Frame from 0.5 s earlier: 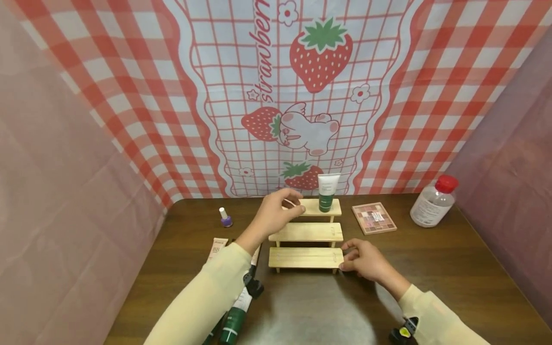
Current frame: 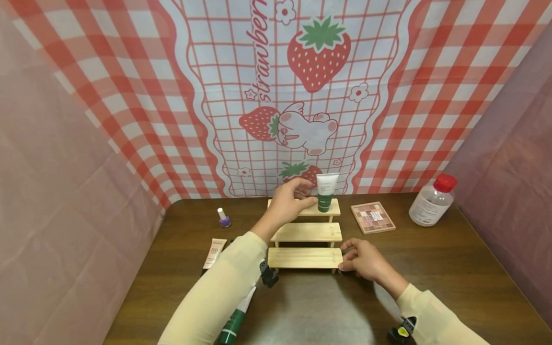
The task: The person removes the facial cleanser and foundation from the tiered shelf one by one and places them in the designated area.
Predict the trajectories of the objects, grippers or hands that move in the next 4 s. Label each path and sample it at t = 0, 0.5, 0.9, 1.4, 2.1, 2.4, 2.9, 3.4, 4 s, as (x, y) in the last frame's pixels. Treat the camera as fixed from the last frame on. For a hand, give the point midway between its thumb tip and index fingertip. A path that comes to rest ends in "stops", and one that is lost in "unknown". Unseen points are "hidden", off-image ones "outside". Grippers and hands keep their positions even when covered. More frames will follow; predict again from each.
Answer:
green and white facial cleanser tube: (325, 192) (326, 192) (326, 193) (326, 193) (302, 196) (269, 215) (217, 262) (197, 290) (191, 308)
left hand: (315, 193) (320, 191) (322, 190) (322, 190) (298, 190) (266, 207) (216, 250) (196, 276) (191, 296)

